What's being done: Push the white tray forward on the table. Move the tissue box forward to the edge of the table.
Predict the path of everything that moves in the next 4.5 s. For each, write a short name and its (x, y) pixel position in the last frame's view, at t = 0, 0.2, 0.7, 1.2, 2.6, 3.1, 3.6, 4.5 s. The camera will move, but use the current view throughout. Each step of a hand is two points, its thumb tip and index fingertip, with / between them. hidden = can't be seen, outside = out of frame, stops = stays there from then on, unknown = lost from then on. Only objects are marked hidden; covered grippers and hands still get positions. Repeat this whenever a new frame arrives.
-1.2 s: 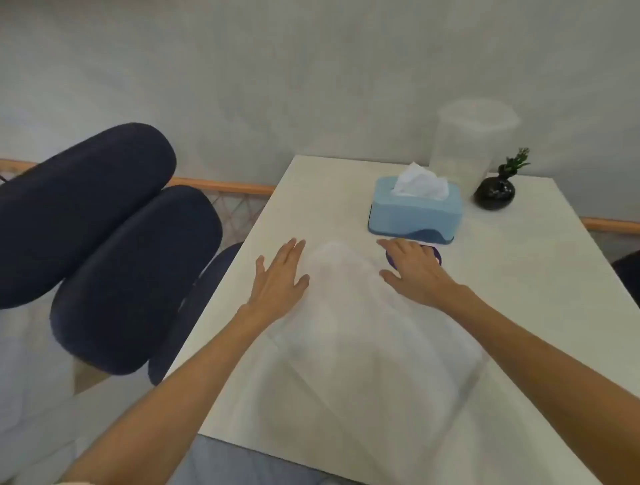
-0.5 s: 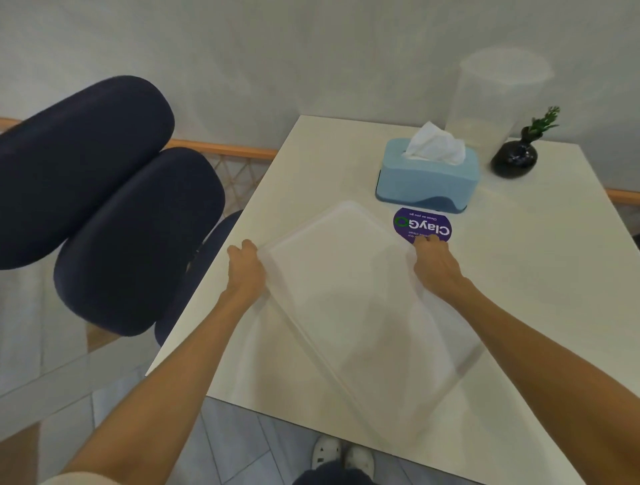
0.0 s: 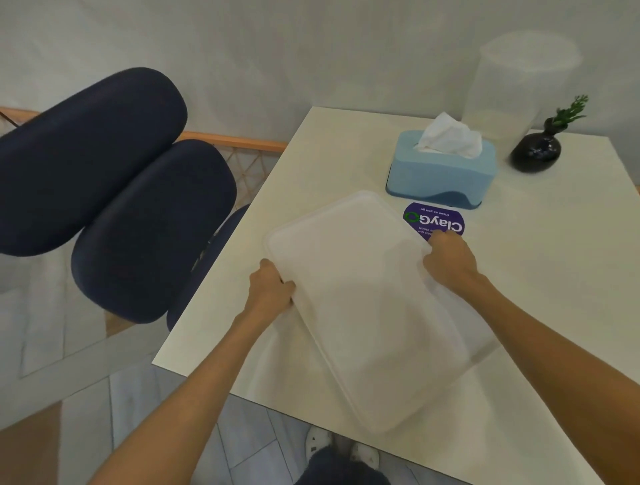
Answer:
white plastic tray: (374, 305) (357, 290) (307, 236) (303, 219) (331, 195) stops
light blue tissue box: (442, 169) (442, 169) (442, 169) (442, 169) (442, 168) (451, 168) (410, 136) (342, 119)
left hand: (289, 285)/(280, 274) (269, 260)/(268, 256) (252, 199)/(257, 201) (265, 182)/(271, 185) (407, 138)/(397, 161) (418, 143)/(418, 162) (371, 113)/(372, 121) (311, 98)/(314, 112)
right hand: (432, 258)/(437, 242) (419, 256)/(420, 251) (379, 232)/(385, 227) (373, 228)/(381, 225) (502, 152)/(493, 166) (504, 156)/(492, 165) (458, 123)/(453, 131) (370, 104)/(374, 116)

